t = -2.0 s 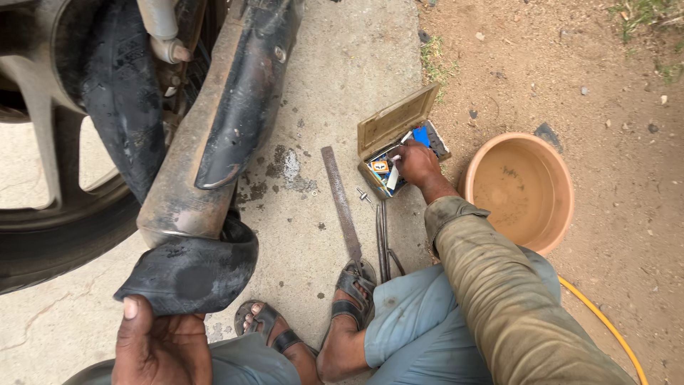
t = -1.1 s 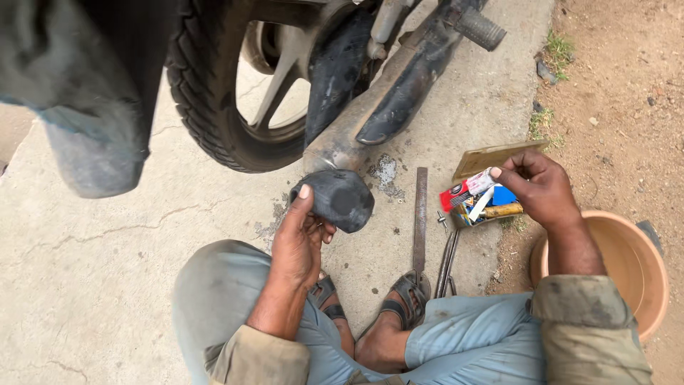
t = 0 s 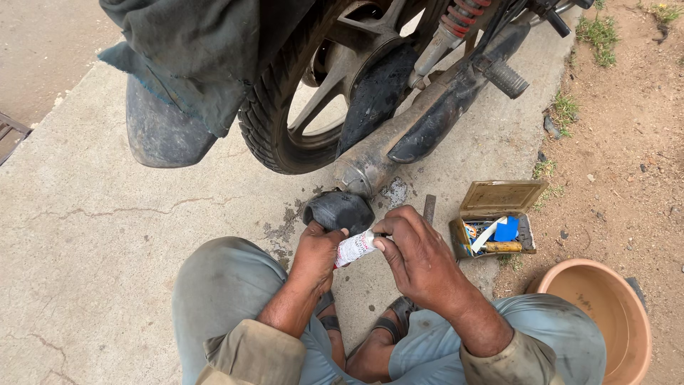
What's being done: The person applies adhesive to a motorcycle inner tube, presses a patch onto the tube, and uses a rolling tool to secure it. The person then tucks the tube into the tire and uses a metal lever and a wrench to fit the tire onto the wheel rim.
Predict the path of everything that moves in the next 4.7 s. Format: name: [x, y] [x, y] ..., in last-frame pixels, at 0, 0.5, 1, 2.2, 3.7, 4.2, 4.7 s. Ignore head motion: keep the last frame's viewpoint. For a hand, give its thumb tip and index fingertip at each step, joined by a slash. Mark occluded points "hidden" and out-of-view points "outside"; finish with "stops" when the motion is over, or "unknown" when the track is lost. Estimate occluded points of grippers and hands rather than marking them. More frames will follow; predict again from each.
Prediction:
red and white adhesive tube: [356, 247] [359, 252] [362, 249] [427, 187] [408, 194] [411, 189] [415, 193]
small black screw cap: hidden hidden [390, 245] [440, 206] hidden hidden hidden
left hand: [345, 228]/[343, 219] [345, 233]/[341, 214] [345, 231]/[341, 214] [334, 201]/[349, 217] [332, 199]/[354, 210] stops
right hand: [378, 242]/[379, 229] [380, 256]/[379, 235] [399, 253]/[391, 238] [450, 171]/[438, 179] [413, 187]/[413, 198] [419, 183]/[416, 195] [423, 187]/[419, 196]

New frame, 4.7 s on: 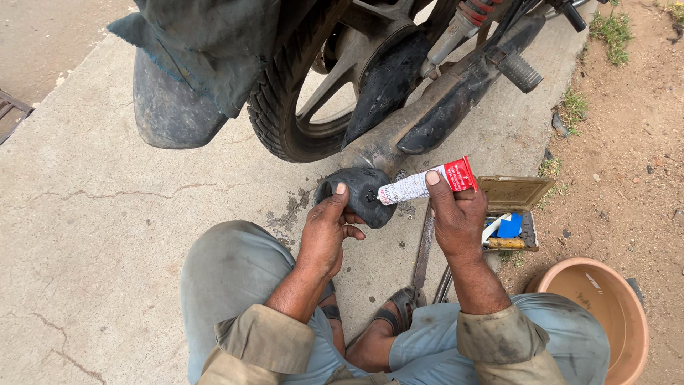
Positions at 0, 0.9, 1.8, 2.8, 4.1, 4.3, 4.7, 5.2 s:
red and white adhesive tube: [425, 183] [414, 199] [350, 222] [363, 229] [366, 231] [370, 227] [367, 228] [473, 164]
left hand: [338, 187]/[361, 200] [378, 216]/[371, 197] [360, 214]/[360, 198] [378, 230]/[363, 205] [380, 231]/[369, 206] [376, 232]/[367, 206] [382, 236]/[365, 214] [325, 180]/[347, 179]
right hand: [433, 177]/[429, 186] [443, 199]/[420, 199] [407, 238]/[397, 238] [374, 236]/[358, 208] [365, 229]/[368, 201] [360, 231]/[369, 196] [355, 238]/[374, 202] [508, 204]/[504, 181]

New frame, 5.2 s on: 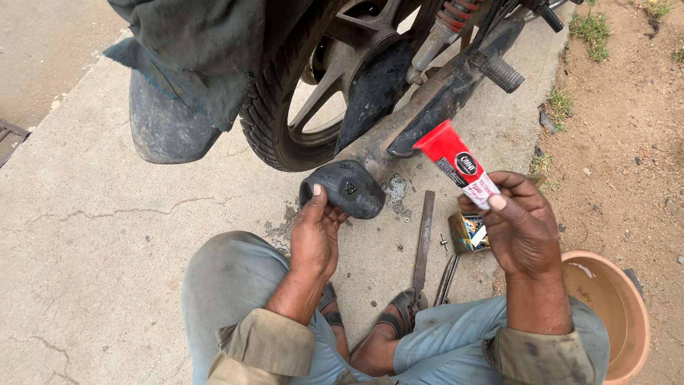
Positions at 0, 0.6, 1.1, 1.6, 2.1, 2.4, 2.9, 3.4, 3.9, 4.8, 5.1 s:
red and white adhesive tube: [460, 165] [416, 192] [405, 194] [408, 192] [409, 202] [409, 204] [408, 205] [409, 206] [409, 207] [413, 201] [415, 196]
black rubber inner tube: [344, 187] [349, 194] [347, 194] [346, 192] [347, 194] [348, 194] [351, 193] stops
left hand: [318, 187]/[341, 185] [342, 198]/[357, 198] [346, 197]/[364, 203] [347, 195]/[363, 201] [345, 197]/[362, 200] [344, 196]/[363, 200] [344, 196]/[362, 200] [344, 197]/[363, 199] [349, 200]/[368, 204] stops
right hand: [495, 201]/[490, 179] [389, 208]/[395, 183] [381, 207]/[385, 184] [379, 201]/[385, 178] [383, 215]/[387, 192] [382, 215]/[386, 192] [385, 218]/[387, 194] [381, 217]/[383, 195] [384, 217]/[387, 194] [387, 211]/[390, 188] [388, 206]/[392, 184]

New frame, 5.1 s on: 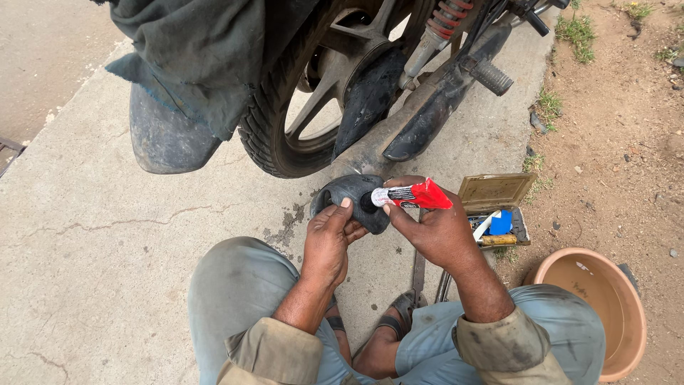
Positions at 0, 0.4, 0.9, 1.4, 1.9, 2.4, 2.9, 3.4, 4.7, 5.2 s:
red and white adhesive tube: [410, 196] [405, 208] [414, 201] [406, 200] [411, 201] [433, 198] [416, 207] [417, 193] [505, 213] [512, 214]
black rubber inner tube: [351, 198] [351, 198] [350, 199] [350, 199] [352, 199] [357, 198] [352, 196] [349, 199] [377, 187] [362, 192]
left hand: [344, 202]/[362, 205] [343, 199]/[361, 203] [341, 201]/[360, 204] [344, 202]/[362, 205] [346, 200]/[363, 206] [346, 199]/[364, 204] [343, 198]/[361, 202] [340, 199]/[359, 204] [355, 180]/[357, 180] [341, 183]/[343, 188]
right hand: [385, 206]/[387, 185] [380, 220]/[382, 194] [386, 212]/[388, 188] [382, 210]/[384, 188] [384, 212]/[386, 186] [401, 206]/[406, 182] [386, 219]/[387, 194] [386, 207]/[390, 182] [491, 220]/[493, 219] [473, 226]/[476, 227]

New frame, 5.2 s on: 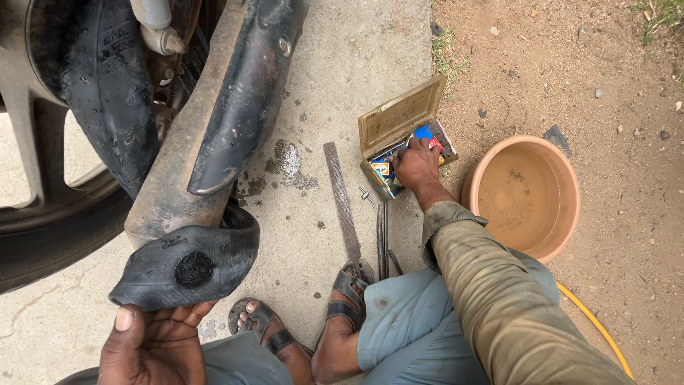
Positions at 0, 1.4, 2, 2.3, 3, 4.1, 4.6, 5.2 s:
red and white adhesive tube: [425, 147] [417, 167] stops
black rubber inner tube: [188, 265] [175, 277] [157, 308] [134, 331] [171, 268] [200, 237] [198, 236] [156, 310]
small round patch with blue backing: hidden [414, 148] [323, 238] [241, 333] [263, 273] [285, 238] [283, 238] [246, 328]
left hand: [120, 307]/[161, 268] [105, 327]/[152, 278] [226, 348]/[207, 328] [228, 361]/[193, 344] [242, 301]/[205, 252] [266, 267]/[232, 219] [270, 257]/[261, 233] [234, 340]/[208, 330]
right hand: [394, 160]/[398, 158] [413, 143]/[423, 142] [318, 224]/[326, 233] [235, 312]/[247, 311] [279, 244]/[282, 226] [289, 196]/[321, 191] [243, 219]/[278, 212] [250, 330]/[241, 303]

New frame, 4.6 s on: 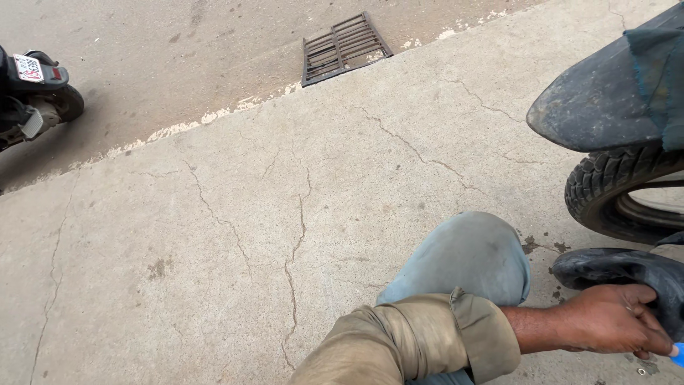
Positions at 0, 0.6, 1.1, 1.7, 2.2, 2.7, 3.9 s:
black rubber inner tube: [625, 273] [636, 277] [653, 278] [661, 283] [661, 281] [679, 286] [659, 286]
small round patch with blue backing: [678, 352] [648, 348] [658, 351] [659, 347] [657, 345] [659, 346] [639, 341]
left hand: [662, 344]/[645, 323] [635, 340]/[625, 315] [644, 336]/[634, 319] [648, 345]/[631, 315] [643, 336]/[632, 310] [650, 339]/[663, 310] [629, 340]/[627, 315]
right hand: [650, 305]/outside [656, 354]/[658, 337] [678, 366]/[668, 350] [675, 355]/[665, 341] [671, 354]/[669, 347] [677, 356]/[668, 344] [648, 351]/[639, 346]

